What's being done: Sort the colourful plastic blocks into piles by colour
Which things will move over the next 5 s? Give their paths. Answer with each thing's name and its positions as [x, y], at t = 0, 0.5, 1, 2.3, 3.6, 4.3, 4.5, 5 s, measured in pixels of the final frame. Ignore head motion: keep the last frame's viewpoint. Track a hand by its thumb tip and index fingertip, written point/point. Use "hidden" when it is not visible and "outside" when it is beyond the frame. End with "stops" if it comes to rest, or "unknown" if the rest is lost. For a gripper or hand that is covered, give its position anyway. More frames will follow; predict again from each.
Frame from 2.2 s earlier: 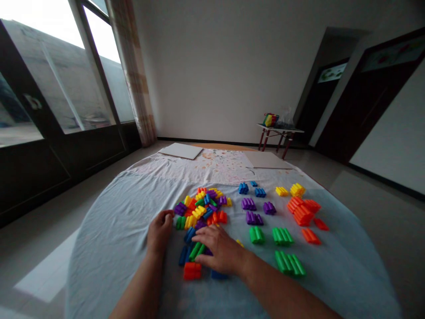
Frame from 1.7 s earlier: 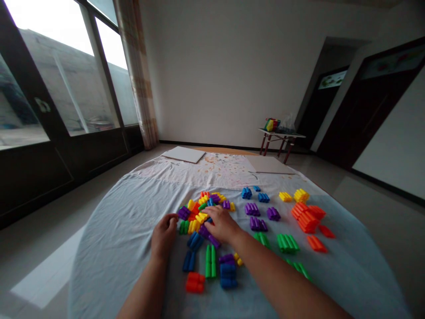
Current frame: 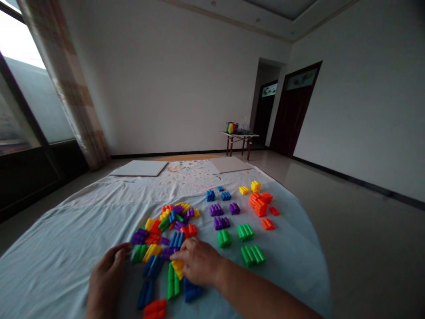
yellow ridged block: [178, 267] [181, 265] [185, 257] hidden [245, 188] stops
blue multi-tube block: [192, 291] [192, 291] [192, 291] hidden [190, 265] [191, 267] [191, 268] [213, 189]
right hand: [184, 265]/[172, 258] [170, 282]/[181, 256] [184, 271]/[178, 246] [247, 190]/[239, 184] [197, 272]/[192, 263] [194, 284]/[185, 261] [193, 285]/[183, 260] [217, 195]/[211, 185]

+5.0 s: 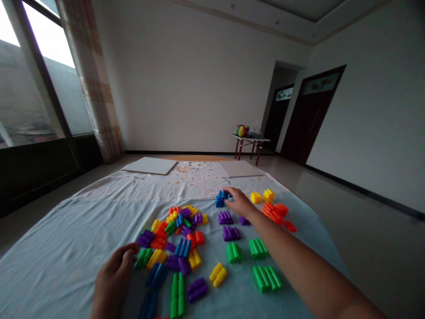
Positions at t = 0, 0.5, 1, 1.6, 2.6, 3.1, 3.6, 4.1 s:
blue three-tube block: [183, 247] [183, 247] [183, 247] [183, 247] [186, 256] [237, 199] stops
right hand: [227, 202]/[221, 191] [225, 204]/[217, 192] [223, 207]/[214, 196] [214, 204]/[207, 190] [191, 263]/[180, 245] [243, 204]/[233, 193] [243, 204]/[233, 195] [210, 239]/[199, 233]

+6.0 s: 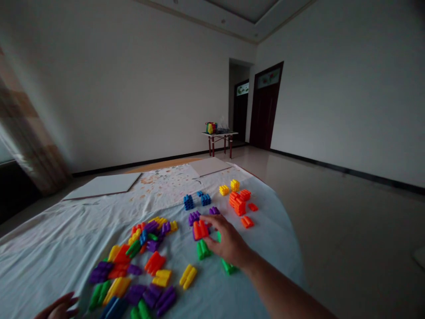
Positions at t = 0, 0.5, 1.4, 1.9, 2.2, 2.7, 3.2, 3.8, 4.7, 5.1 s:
orange three-tube block: [201, 229] [250, 202] [248, 220] stops
green two-tube block: outside outside outside outside outside outside [164, 301] [171, 289] outside outside
green two-tube block: [141, 312] [141, 312] [141, 312] [141, 312] [141, 312] [141, 312] [152, 300] [143, 297] [155, 271] [155, 271]
right hand: [208, 238]/[201, 217] [255, 207]/[249, 195] [247, 223]/[237, 214] [169, 317]/[156, 304] [171, 313]/[161, 301] outside [165, 316]/[154, 288] [174, 304]/[167, 277] outside outside

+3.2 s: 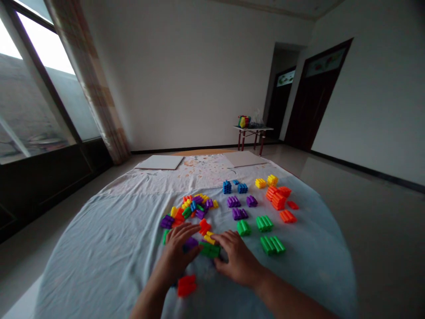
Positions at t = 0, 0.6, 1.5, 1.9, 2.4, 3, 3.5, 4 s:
green two-tube block: [214, 252] [221, 245] [204, 265] [207, 273] [242, 274] [261, 255] [269, 241] [269, 241]
green two-tube block: [205, 248] [197, 244] [204, 230] stops
left hand: [201, 247]/[202, 230] [207, 253]/[205, 236] [152, 242]/[152, 241] stops
right hand: [216, 261]/[208, 240] [223, 256]/[217, 235] [206, 282]/[202, 263] [207, 291]/[204, 268] [244, 294]/[236, 269] [262, 271]/[253, 247] [272, 249]/[264, 230] [227, 276]/[220, 257]

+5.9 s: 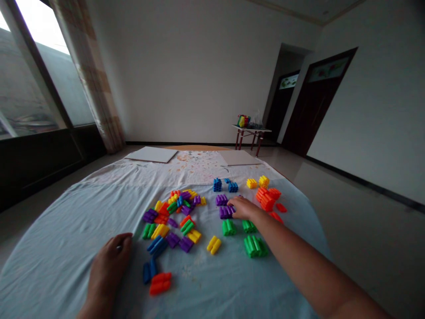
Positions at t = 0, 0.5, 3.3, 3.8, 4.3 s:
yellow two-tube block: [214, 245] [210, 250] [246, 193] [250, 189] [251, 190]
right hand: [235, 214]/[228, 207] [216, 251]/[205, 251] [244, 192]/[244, 188] [250, 189]/[249, 185] [221, 196]/[221, 197]

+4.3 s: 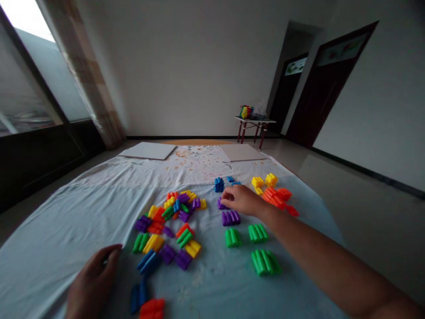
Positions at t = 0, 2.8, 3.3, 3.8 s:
yellow ridged block: [193, 249] [254, 181] [254, 180] hidden
right hand: [223, 202]/[223, 203] [256, 184]/[249, 178] [254, 185]/[254, 182] [239, 186]/[233, 187]

